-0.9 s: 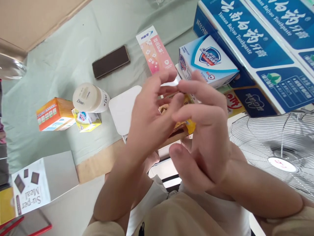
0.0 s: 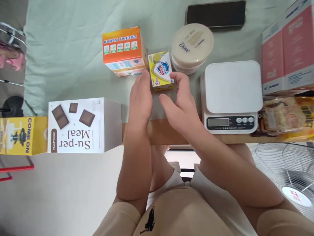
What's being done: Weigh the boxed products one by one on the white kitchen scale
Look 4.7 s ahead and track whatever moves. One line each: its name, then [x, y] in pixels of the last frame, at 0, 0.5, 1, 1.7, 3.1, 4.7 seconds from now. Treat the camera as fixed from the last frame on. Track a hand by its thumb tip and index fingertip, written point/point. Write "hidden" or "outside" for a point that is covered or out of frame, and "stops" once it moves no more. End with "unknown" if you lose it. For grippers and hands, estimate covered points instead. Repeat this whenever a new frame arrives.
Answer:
yellow Safeguard soap box: [161, 70] [155, 82] [195, 88] [241, 87] [238, 79] outside
left hand: [146, 70]/[155, 82] [130, 68]/[151, 83] [198, 90]/[203, 74] [255, 99]/[253, 78] [247, 106]/[265, 79] [307, 41]/[262, 49]
right hand: [161, 98]/[166, 77] [153, 107]/[156, 80] [214, 138]/[220, 94] [266, 111]/[269, 94] [262, 113]/[281, 88] [306, 115]/outside

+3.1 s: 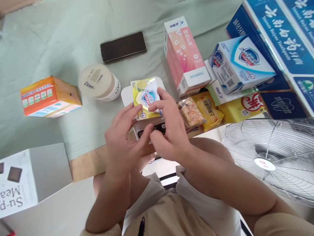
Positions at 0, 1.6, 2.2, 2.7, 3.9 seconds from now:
yellow Safeguard soap box: [147, 99] [202, 56] stops
round cream Dove jar: [99, 83] [99, 83] [97, 86] [79, 89] [136, 99]
left hand: [149, 124]/[144, 104] [133, 83]/[123, 88] unknown
right hand: [156, 129]/[147, 112] [171, 127]/[171, 114] [110, 101]/[99, 74] [97, 98]/[82, 72] [166, 93]/[158, 77]

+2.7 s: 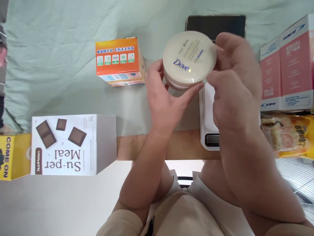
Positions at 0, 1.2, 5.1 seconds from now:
round cream Dove jar: [189, 60] outside outside
left hand: [200, 86]/[171, 64] [249, 106]/[241, 49] [198, 85]/[187, 85]
right hand: [208, 78]/[213, 40] outside [301, 123]/[278, 121]

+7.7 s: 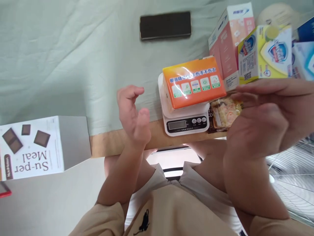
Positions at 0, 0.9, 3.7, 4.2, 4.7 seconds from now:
orange laundry soap pack: [193, 84] [192, 82] [308, 10] outside hidden
left hand: [146, 106]/[145, 93] [181, 110]/[169, 77] unknown
right hand: [247, 105]/[246, 86] [199, 106]/[204, 85] outside/[311, 3] unknown

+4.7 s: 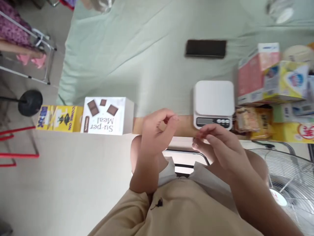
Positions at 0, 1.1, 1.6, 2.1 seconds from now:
white Super Meal chocolate box: [106, 116] [121, 117] [148, 114] [223, 89]
left hand: [176, 117]/[176, 130] [82, 126]/[83, 125] [116, 108]/[134, 108] [194, 88]/[205, 81]
right hand: [204, 135]/[199, 134] [135, 141]/[129, 117] unknown

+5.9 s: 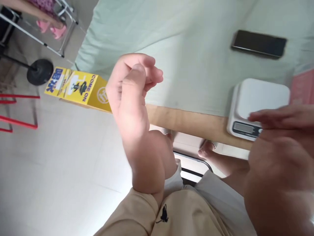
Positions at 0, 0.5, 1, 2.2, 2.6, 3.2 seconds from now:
yellow COME ON water box: [76, 88] [72, 92] [60, 99] [114, 60] stops
left hand: [141, 60]/[155, 70] [48, 112]/[55, 108] [31, 118]/[44, 106] [99, 67]/[114, 53] [101, 82]/[99, 64] [109, 91]/[114, 71]

